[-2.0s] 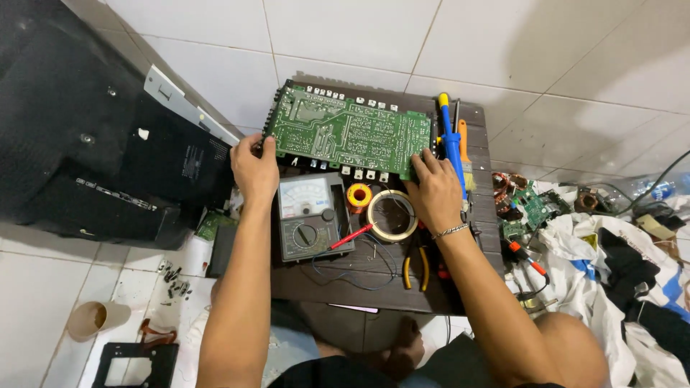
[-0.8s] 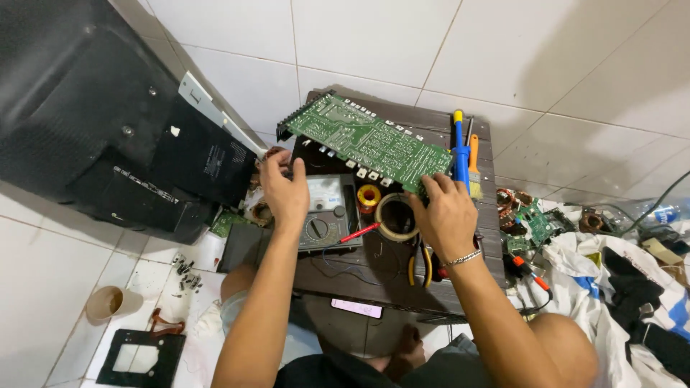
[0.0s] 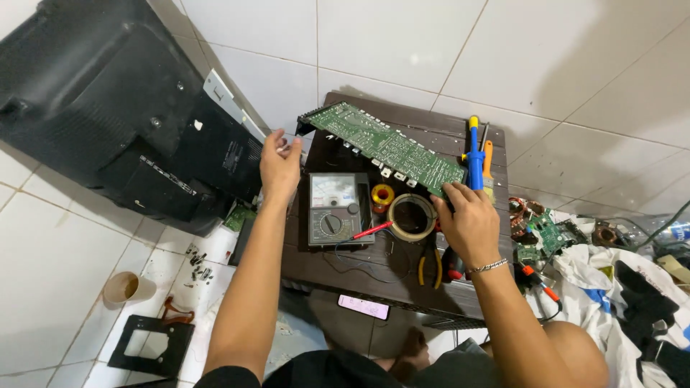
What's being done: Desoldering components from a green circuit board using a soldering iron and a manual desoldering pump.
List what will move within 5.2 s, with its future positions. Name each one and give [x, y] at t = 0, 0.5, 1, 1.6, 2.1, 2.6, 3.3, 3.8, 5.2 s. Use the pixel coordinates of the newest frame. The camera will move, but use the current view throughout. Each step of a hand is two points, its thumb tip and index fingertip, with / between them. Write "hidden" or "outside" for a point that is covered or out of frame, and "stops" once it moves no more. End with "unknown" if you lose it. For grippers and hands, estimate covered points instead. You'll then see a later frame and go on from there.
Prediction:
green circuit board: [383, 145] [388, 141] [376, 158] [377, 169] [380, 169] [378, 169] [381, 166] stops
light blue soldering iron: hidden hidden hidden hidden hidden hidden [559, 268] [509, 194] [467, 183]
red multimeter probe: [372, 231] [372, 231] [372, 231] [390, 231] [382, 245] stops
left hand: [295, 142]/[287, 138] [307, 125]/[302, 119] [289, 165]/[284, 163] [387, 233]/[379, 224] [379, 214]/[382, 217] [375, 212]/[376, 216] [386, 208]/[387, 210] stops
right hand: [434, 200]/[444, 186] [441, 188]/[451, 178] [443, 202]/[450, 188] [434, 224]/[442, 203] [552, 204]/[559, 188] [501, 272]/[485, 277] [575, 286]/[567, 275] [524, 190]/[511, 186] [475, 171]/[463, 176]

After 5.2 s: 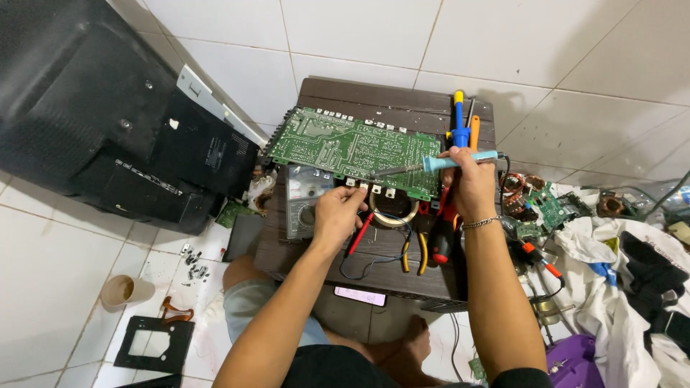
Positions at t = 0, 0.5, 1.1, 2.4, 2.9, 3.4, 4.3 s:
light blue soldering iron: [444, 163] [444, 162] [446, 167] [439, 189] [435, 194] [428, 204] [425, 206]
right hand: [451, 150]/[440, 155] [452, 149]/[441, 155] [457, 157]/[445, 158] [443, 182]/[437, 177] [437, 189]/[431, 185] [428, 200]/[424, 195] [425, 203]/[421, 199]

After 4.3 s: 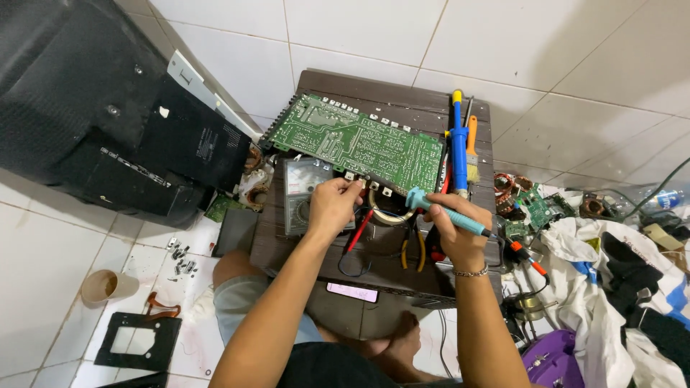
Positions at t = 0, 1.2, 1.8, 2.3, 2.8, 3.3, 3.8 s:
light blue soldering iron: [429, 204] [428, 205] [427, 205] [428, 204] [427, 202] [425, 205] [446, 190]
right hand: [430, 201]/[425, 197] [430, 202]/[425, 198] [428, 204]/[424, 200] [431, 202]/[426, 197] [431, 200]/[426, 193] [426, 202]/[421, 196] [457, 183]/[446, 182]

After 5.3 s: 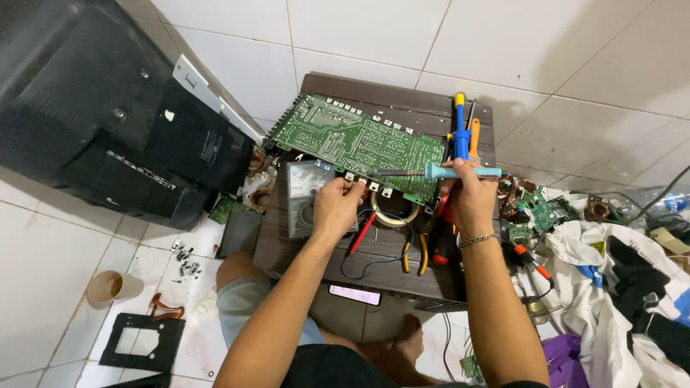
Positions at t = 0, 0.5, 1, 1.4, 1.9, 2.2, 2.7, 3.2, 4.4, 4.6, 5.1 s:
light blue soldering iron: [445, 171] [445, 170] [445, 172] [446, 172] [446, 172] [446, 173] [445, 173] [444, 173] [442, 173] [441, 173] [468, 167]
right hand: [455, 161]/[443, 166] [455, 159]/[443, 163] [454, 160]/[444, 165] [454, 162]/[444, 165] [454, 161]/[443, 164] [454, 162]/[443, 165] [454, 164]/[443, 166] [453, 164]/[441, 165] [451, 164]/[439, 164] [450, 164]/[439, 164] [484, 161]/[471, 156]

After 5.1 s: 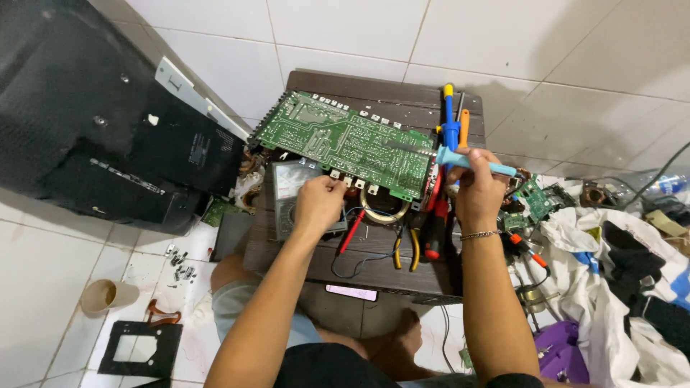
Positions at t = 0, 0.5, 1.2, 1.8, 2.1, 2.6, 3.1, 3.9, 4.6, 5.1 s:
light blue soldering iron: [456, 160] [508, 164] [544, 180] [522, 172] [500, 164] [494, 167] [487, 170] [464, 172] [430, 173] [429, 168]
dark-handled long-nose pliers: hidden [468, 217] [462, 208] [392, 241] [313, 227] [315, 217] [299, 200] [303, 197] stops
left hand: [347, 187]/[346, 194] [377, 236]/[391, 241] [484, 239]/[471, 232] [393, 233]/[398, 248] [320, 244]/[318, 261] [317, 248]/[314, 247] [288, 218]/[289, 214] [285, 214]/[291, 209] [297, 206]/[292, 211] [295, 202]/[286, 216]
right hand: [472, 153]/[459, 149] [496, 166]/[506, 152] [549, 178]/[543, 171] [527, 171]/[523, 163] [502, 166]/[498, 155] [503, 173]/[493, 159] [518, 175]/[492, 160] [490, 172]/[469, 162] [447, 167]/[426, 164] [445, 158]/[423, 158]

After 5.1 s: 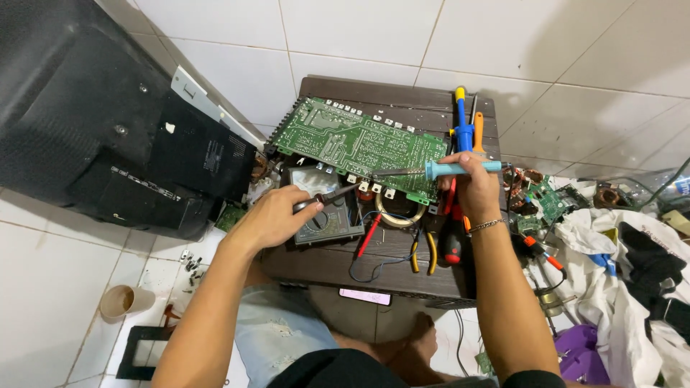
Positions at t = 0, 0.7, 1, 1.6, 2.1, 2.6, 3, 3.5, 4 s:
light blue soldering iron: [445, 169] [445, 169] [445, 169] [447, 171] [447, 170] [448, 172] [452, 174] [442, 179] [438, 187]
right hand: [462, 159]/[439, 160] [461, 159]/[438, 159] [460, 160]/[438, 160] [462, 161]/[439, 161] [463, 160]/[441, 161] [465, 162]/[443, 163] [467, 164]/[446, 165] [459, 172]/[440, 167] [452, 181]/[434, 173]

